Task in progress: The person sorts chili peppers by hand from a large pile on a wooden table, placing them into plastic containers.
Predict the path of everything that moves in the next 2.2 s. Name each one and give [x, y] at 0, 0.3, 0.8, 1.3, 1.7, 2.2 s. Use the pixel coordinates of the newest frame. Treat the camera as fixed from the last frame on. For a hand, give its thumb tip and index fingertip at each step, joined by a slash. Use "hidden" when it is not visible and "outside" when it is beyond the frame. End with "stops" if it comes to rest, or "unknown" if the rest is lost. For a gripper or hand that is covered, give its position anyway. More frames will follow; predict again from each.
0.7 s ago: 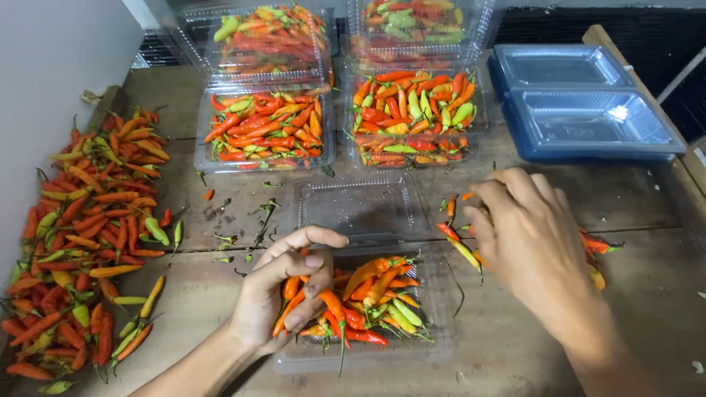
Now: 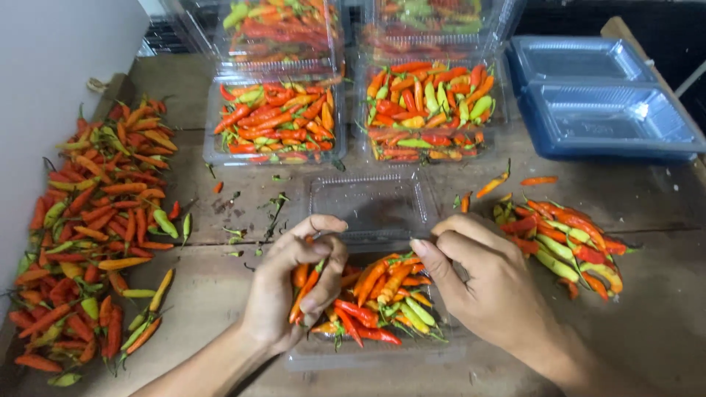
handful of orange and red chili peppers: [304, 285] [323, 283] [327, 290] [316, 294] [297, 276] [304, 275]
small orange chili pepper: hidden hidden [342, 293] [393, 331] [388, 256] [386, 226]
left hand: [323, 252]/[340, 234] [347, 246]/[354, 224] [354, 250]/[360, 234] [336, 252]/[361, 232] [305, 238]/[331, 231] [321, 230]/[340, 234]
right hand: [421, 246]/[442, 264] [430, 240]/[437, 207] [376, 334]/[342, 308] [396, 315]/[385, 293] [390, 272]/[388, 252] [393, 269]/[388, 259]

